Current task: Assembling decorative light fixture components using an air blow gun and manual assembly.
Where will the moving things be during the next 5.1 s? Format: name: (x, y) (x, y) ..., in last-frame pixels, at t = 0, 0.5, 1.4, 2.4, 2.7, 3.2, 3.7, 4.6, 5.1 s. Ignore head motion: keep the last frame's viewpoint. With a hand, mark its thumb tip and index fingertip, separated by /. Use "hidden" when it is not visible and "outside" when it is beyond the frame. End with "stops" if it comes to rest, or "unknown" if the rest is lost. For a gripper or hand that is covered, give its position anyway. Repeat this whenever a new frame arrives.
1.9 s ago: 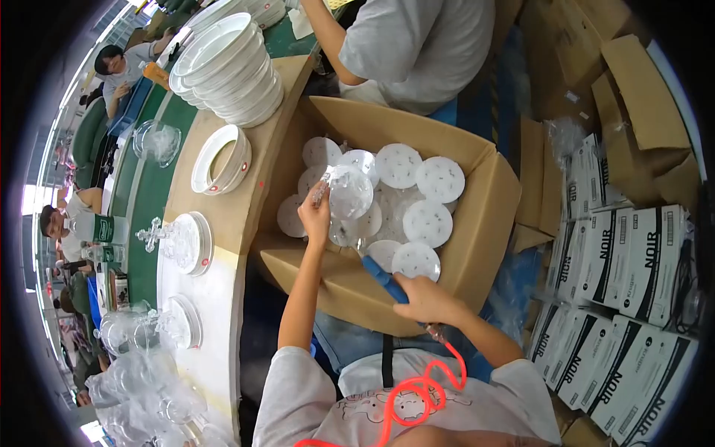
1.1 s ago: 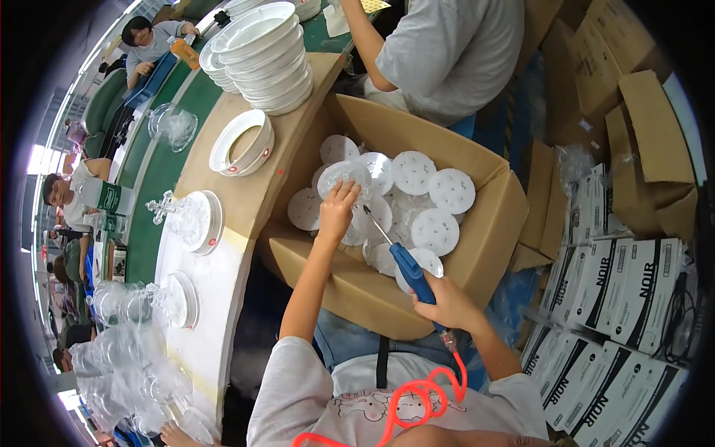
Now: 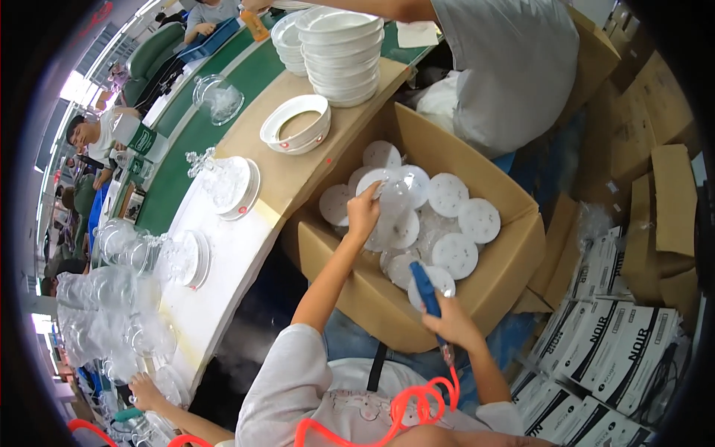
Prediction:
blue air blow gun: (426, 291) (477, 288) (460, 300) (492, 309) (484, 311) (487, 313) (486, 309) (483, 307) (438, 301)
clear cross ornament on round base: (384, 201) (279, 243) (229, 227) stops
clear cross ornament on round base: (455, 255) (455, 255) (455, 255) (455, 255) (454, 250) (450, 245) (443, 241) (443, 237) (433, 200)
left hand: (378, 195)/(380, 181) (250, 234)/(231, 225) (224, 234)/(197, 232) (455, 286)/(473, 255) (452, 280)/(469, 250) (455, 270)/(462, 245) (451, 250)/(450, 233) (448, 239)/(445, 232) (425, 202)/(426, 191)
right hand: (427, 311)/(429, 300) (459, 317)/(458, 299) (443, 328)/(441, 312) (471, 333)/(473, 317) (464, 336)/(464, 319) (467, 338)/(467, 321) (466, 336)/(465, 319) (464, 334)/(462, 315) (432, 328)/(435, 316)

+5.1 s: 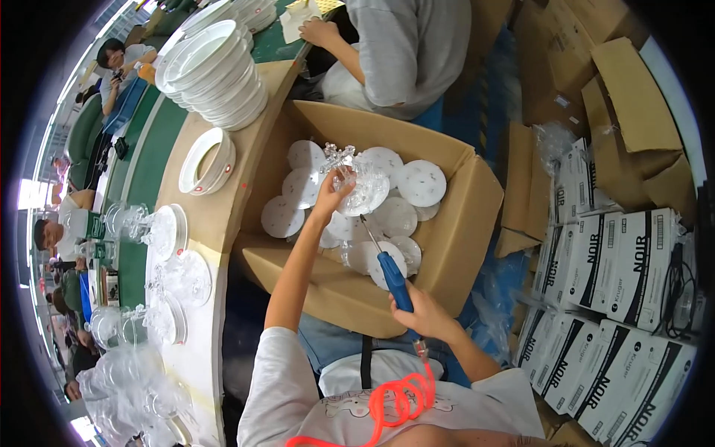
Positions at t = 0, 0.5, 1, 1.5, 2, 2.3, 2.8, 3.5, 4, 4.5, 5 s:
blue air blow gun: (394, 282) (395, 274) (393, 278) (389, 280) (371, 283) (380, 277) (379, 288) (391, 282) (394, 281) (383, 289) (395, 285)
clear cross ornament on round base: (357, 182) (338, 192) (336, 188) (327, 182) (327, 180) (326, 179) (315, 177) (335, 185) (337, 198) (342, 191) (338, 190)
left hand: (355, 185)/(353, 173) (334, 182)/(333, 176) (330, 178)/(323, 163) (317, 177)/(311, 163) (316, 178)/(308, 165) (316, 180)/(303, 165) (307, 179)/(299, 170) (325, 182)/(325, 162) (335, 196)/(347, 175) (333, 185)/(331, 169) (330, 184)/(326, 170)
right hand: (396, 311)/(397, 297) (393, 302)/(396, 288) (399, 300)/(401, 288) (394, 305)/(396, 292) (380, 308)/(381, 295) (383, 305)/(386, 283) (387, 311)/(389, 295) (392, 310)/(395, 294) (395, 308)/(393, 294) (389, 315)/(390, 300) (399, 310)/(399, 299)

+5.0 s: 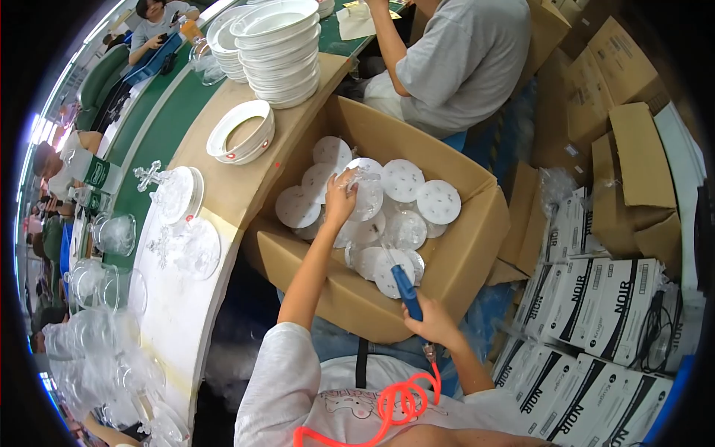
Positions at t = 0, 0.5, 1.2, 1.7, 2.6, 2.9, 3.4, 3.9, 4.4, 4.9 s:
blue air blow gun: (407, 292) (409, 291) (420, 282) (417, 288) (436, 295) (455, 302) (457, 299) (421, 295) (404, 289) (415, 276)
clear cross ornament on round base: (361, 192) (363, 187) (352, 193) (236, 196) (228, 192) stops
clear cross ornament on round base: (438, 201) (438, 201) (438, 201) (438, 201) (438, 201) (438, 201) (440, 200) (382, 180) (369, 191) (360, 192)
left hand: (355, 186)/(354, 170) (357, 183)/(352, 169) (343, 183)/(338, 175) (223, 183)/(219, 177) (396, 199)/(387, 172) (432, 236)/(452, 209) (438, 219)/(449, 203) (362, 175)/(373, 170) (340, 175)/(362, 175) (328, 178)/(352, 174)
right hand: (408, 315)/(408, 305) (406, 319)/(405, 305) (415, 310)/(411, 301) (412, 315)/(403, 304) (427, 325)/(420, 309) (444, 328)/(439, 313) (448, 324)/(442, 309) (417, 322)/(412, 310) (402, 314)/(402, 302) (412, 299)/(411, 289)

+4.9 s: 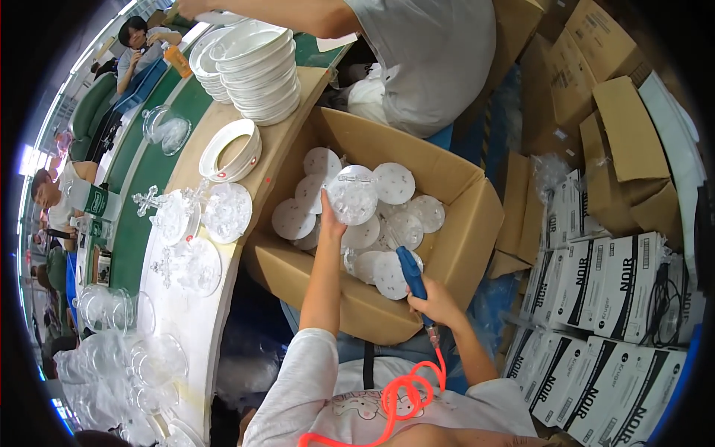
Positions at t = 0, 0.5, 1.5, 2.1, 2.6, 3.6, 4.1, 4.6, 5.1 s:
blue air blow gun: (412, 275) (399, 278) (408, 278) (378, 278) (421, 273) (379, 281) (403, 277) (378, 271) (399, 272)
right hand: (411, 297)/(410, 288) (398, 301)/(398, 293) (403, 305)/(402, 294) (383, 303)/(384, 289) (421, 301)/(417, 290) (386, 303)/(389, 287) (405, 303)/(407, 286) (380, 296)/(384, 280) (398, 299)/(400, 286)

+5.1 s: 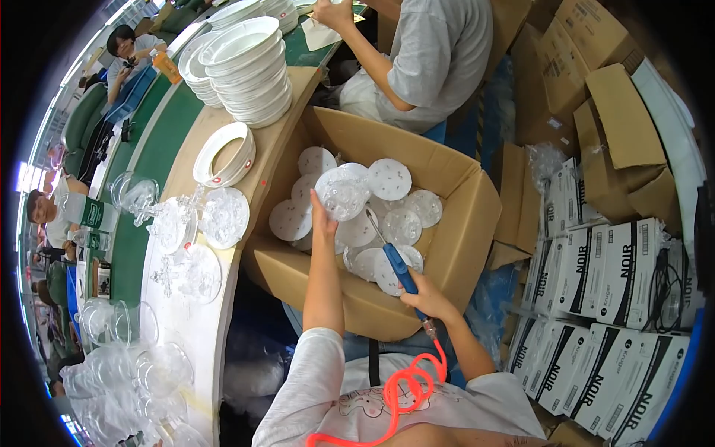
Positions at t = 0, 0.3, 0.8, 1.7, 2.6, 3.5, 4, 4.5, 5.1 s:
blue air blow gun: (400, 269) (390, 273) (435, 269) (423, 270) (324, 256) (324, 256) (324, 256) hidden hidden
clear cross ornament on round base: (342, 194) (343, 196) (345, 191) (196, 328) (201, 334) (221, 376) (198, 399) (182, 348) (178, 340)
white plastic ring base: (221, 153) (221, 153) (221, 153) (221, 153) (221, 153) (295, 368) (190, 347) (162, 374) (162, 374)
left hand: (311, 189)/(331, 183) (312, 189)/(332, 184) (309, 184)/(335, 176) (189, 358)/(190, 350) (190, 331)/(173, 340) (213, 376)/(204, 373) (190, 404)/(186, 404) (167, 350)/(163, 350) (169, 334)/(157, 335)
right hand: (400, 296)/(401, 283) (394, 300)/(394, 284) (425, 296)/(422, 282) (415, 293)/(413, 284) (285, 206)/(281, 191) (350, 354)/(336, 348) (227, 340)/(227, 340) (207, 341)/(210, 333) (157, 342)/(153, 330)

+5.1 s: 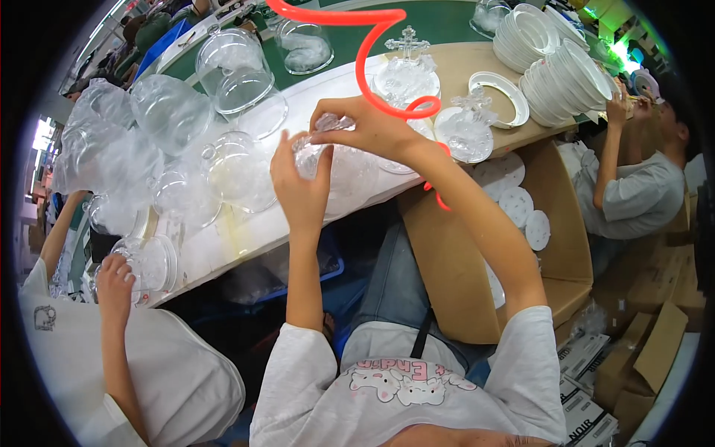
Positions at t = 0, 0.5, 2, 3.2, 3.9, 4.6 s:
clear cross ornament on round base: (333, 165) (322, 155) (334, 180) stops
white plastic ring base: (341, 182) (320, 183) (338, 196) stops
left hand: (323, 149)/(302, 135) (334, 227)/(345, 210) (331, 232)/(331, 215) (328, 229)/(332, 218) stops
right hand: (317, 142)/(321, 128) (310, 114)/(317, 108) (316, 151)/(321, 140) stops

